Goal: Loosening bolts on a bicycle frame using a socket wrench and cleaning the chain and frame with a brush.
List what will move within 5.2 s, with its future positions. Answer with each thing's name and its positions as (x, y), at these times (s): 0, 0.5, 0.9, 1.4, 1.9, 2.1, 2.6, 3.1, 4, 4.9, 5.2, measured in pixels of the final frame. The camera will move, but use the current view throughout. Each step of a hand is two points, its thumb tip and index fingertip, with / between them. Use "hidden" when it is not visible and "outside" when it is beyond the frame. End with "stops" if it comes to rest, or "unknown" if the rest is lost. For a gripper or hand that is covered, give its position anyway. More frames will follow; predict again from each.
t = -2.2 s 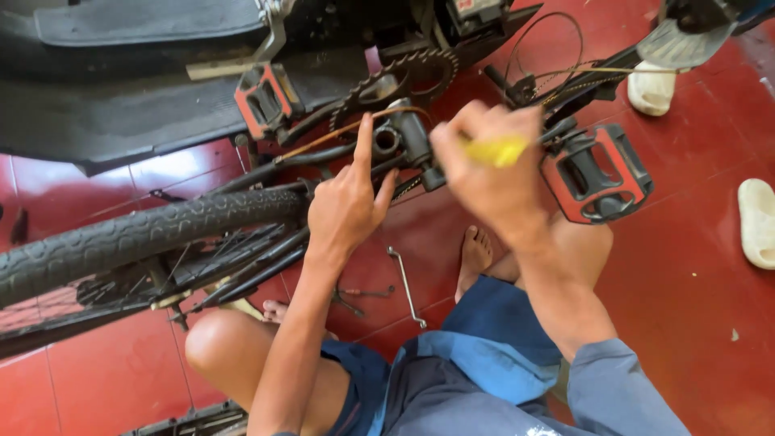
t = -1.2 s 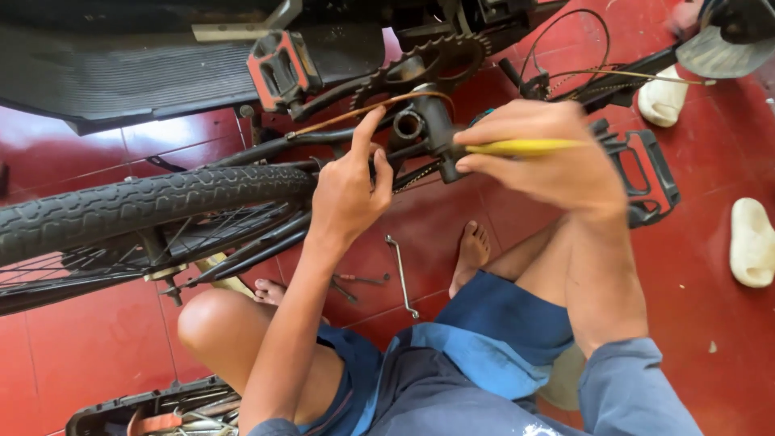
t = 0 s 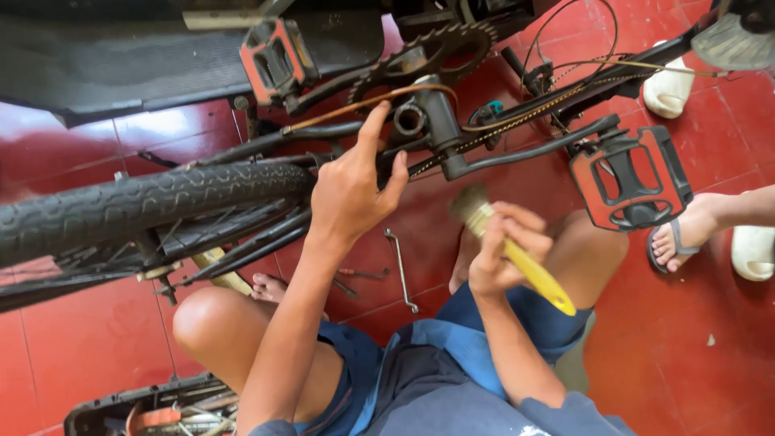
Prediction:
yellow-handled paintbrush: (509, 248) (490, 229) (536, 87) (537, 182) (496, 219) (531, 225) (439, 244) (528, 141) (722, 182) (502, 241) (541, 221)
red and black pedal on crank: (630, 179) (630, 179) (630, 179) (630, 179) (630, 179) (630, 179) (630, 179) (630, 179) (632, 184) (450, 230) (451, 224)
left hand: (399, 158)/(386, 105) (400, 157)/(394, 110) (399, 155)/(386, 117) (401, 156)/(388, 119) (398, 155)/(391, 115) (398, 157)/(391, 117) (399, 155)/(393, 117) (402, 154)/(396, 114) (400, 157)/(388, 119) (426, 150)/(393, 94) (414, 151)/(394, 109)
right hand: (494, 211)/(502, 227) (432, 204)/(453, 212) (470, 53)/(485, 62) (474, 167)/(492, 163) (454, 192)/(467, 200) (518, 199)/(519, 204) (390, 235)/(405, 232) (541, 129)/(532, 123) (725, 175)/(714, 153) (467, 238)/(478, 235) (539, 213)/(521, 209)

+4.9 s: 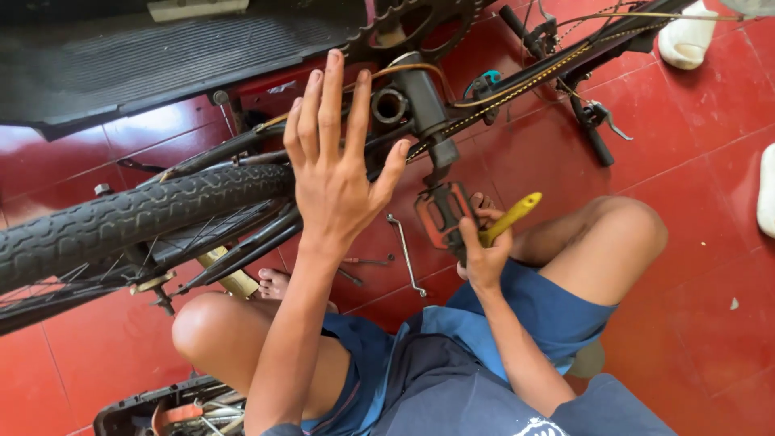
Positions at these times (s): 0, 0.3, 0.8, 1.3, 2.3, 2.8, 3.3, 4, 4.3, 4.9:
yellow-handled paintbrush: (505, 222) (545, 200) (495, 108) (489, 145) (520, 106) (492, 16) (479, 13) (504, 50) (503, 44) (606, 19)
left hand: (410, 136)/(366, 77) (396, 138)/(368, 93) (379, 133)/(364, 105) (377, 132)/(363, 104) (379, 137)/(361, 114) (382, 141)/(364, 119) (384, 145)/(368, 120) (518, 147)/(496, 96) (507, 152)/(495, 99) (495, 146)/(502, 100)
right hand: (467, 221)/(479, 217) (542, 191)/(522, 187) (479, 113)/(480, 117) (469, 135)/(472, 129) (488, 121)/(491, 116) (465, 32)/outside (469, 23)/(484, 4) (494, 57)/(496, 58) (494, 57)/(500, 57) (598, 18)/(603, 20)

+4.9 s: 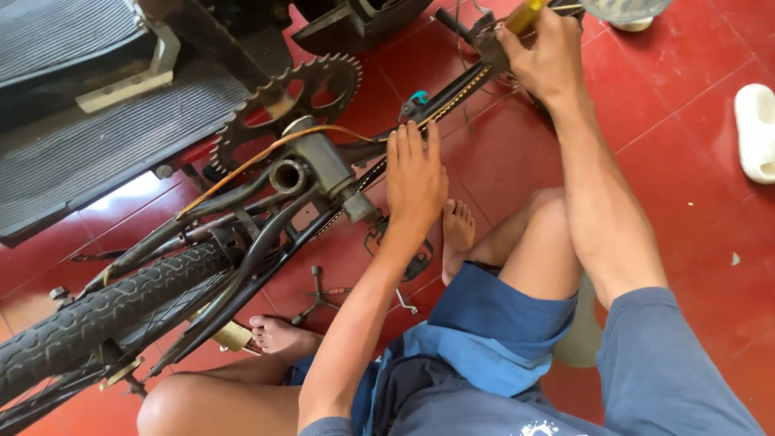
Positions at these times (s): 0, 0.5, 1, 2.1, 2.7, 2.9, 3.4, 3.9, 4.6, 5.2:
yellow-handled paintbrush: (511, 27) (517, 37) (476, 77) hidden (598, 46) (571, 30) (536, 38) (473, 52) (396, 97) (498, 131)
left hand: (436, 166)/(430, 123) (412, 138)/(422, 116) (415, 120)/(421, 117) (427, 137)/(431, 116) (426, 133)/(425, 105) (428, 128)/(426, 107) (426, 131)/(427, 119) (442, 182)/(415, 136) (442, 190)/(416, 140) (435, 179)/(422, 147)
right hand: (502, 28)/(509, 28) (498, 40)/(504, 39) (453, 92)/(459, 85) (569, 6)/(574, 3) (598, 36)/outside (574, 8)/(566, 31) (524, 42)/(523, 40) (461, 55)/(466, 66) (397, 101)/(394, 107) (505, 127)/(492, 121)

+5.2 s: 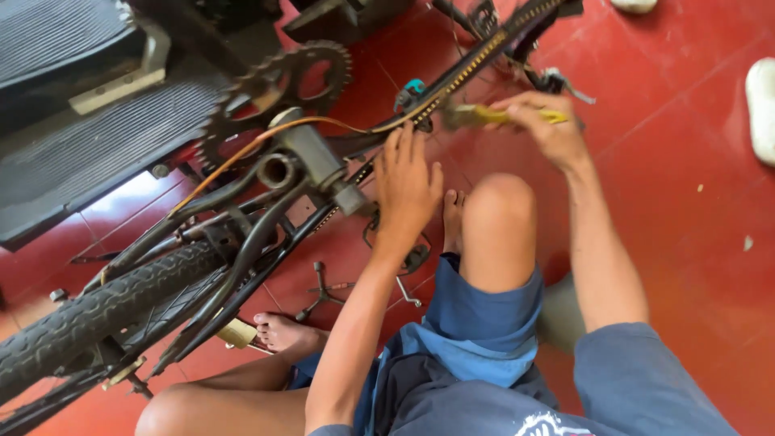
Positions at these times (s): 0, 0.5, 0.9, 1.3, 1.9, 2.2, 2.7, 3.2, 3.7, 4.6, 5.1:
yellow-handled paintbrush: (499, 115) (595, 69) (504, 123) (486, 123) (465, 145) (472, 135) (469, 132) (470, 134) (475, 133) (627, 18) outside
left hand: (435, 167)/(420, 133) (435, 170)/(425, 152) (436, 172)/(426, 155) (431, 170)/(423, 154) (452, 210)/(442, 192) (448, 205)/(441, 190) (447, 209)/(441, 191) (447, 212)/(441, 195) (450, 210)/(438, 182) (426, 147)/(415, 95) (427, 147)/(416, 95)
right hand: (506, 110)/(492, 105) (587, 73)/(606, 50) (497, 137)/(504, 122) (498, 134)/(486, 114) (470, 154)/(461, 144) (492, 135)/(472, 127) (480, 138)/(469, 120) (485, 141)/(467, 124) (476, 140)/(463, 124) (641, 7)/(609, 0) outside

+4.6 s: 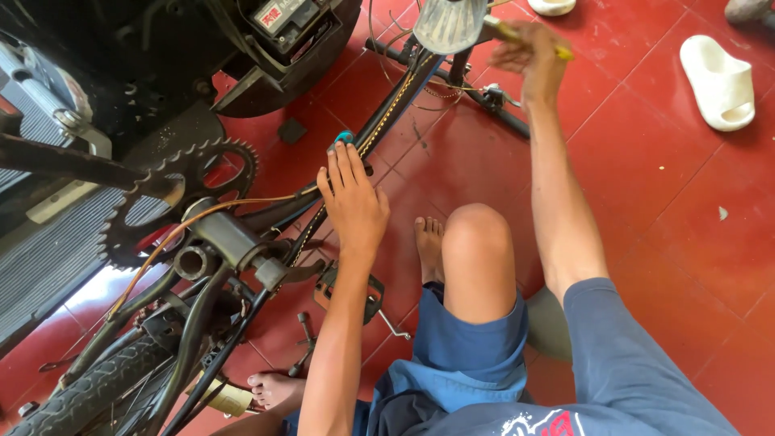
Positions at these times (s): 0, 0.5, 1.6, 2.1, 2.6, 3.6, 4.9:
yellow-handled paintbrush: (523, 39) (547, 17) (524, 45) (506, 78) (494, 60) (422, 156) (385, 103)
left hand: (372, 188)/(347, 145) (372, 188)/(348, 145) (444, 117)/(435, 60) (400, 107)/(386, 71) (389, 119)/(384, 89) (376, 227)/(374, 226) (361, 190)/(331, 156)
right hand: (530, 27)/(503, 25) (548, 2)/outside (519, 34)/(519, 20) (516, 72)/(502, 72) (504, 55)/(486, 47) (432, 141)/(413, 145) (375, 101)/(372, 111)

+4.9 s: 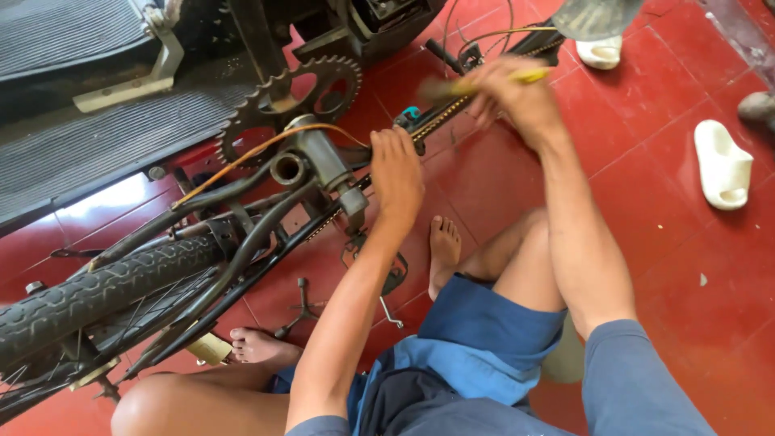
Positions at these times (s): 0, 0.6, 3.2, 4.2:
yellow-handled paintbrush: (482, 84) (427, 58) hidden (468, 32)
right hand: (474, 79)/(467, 88) (403, 51)/(418, 81) unknown

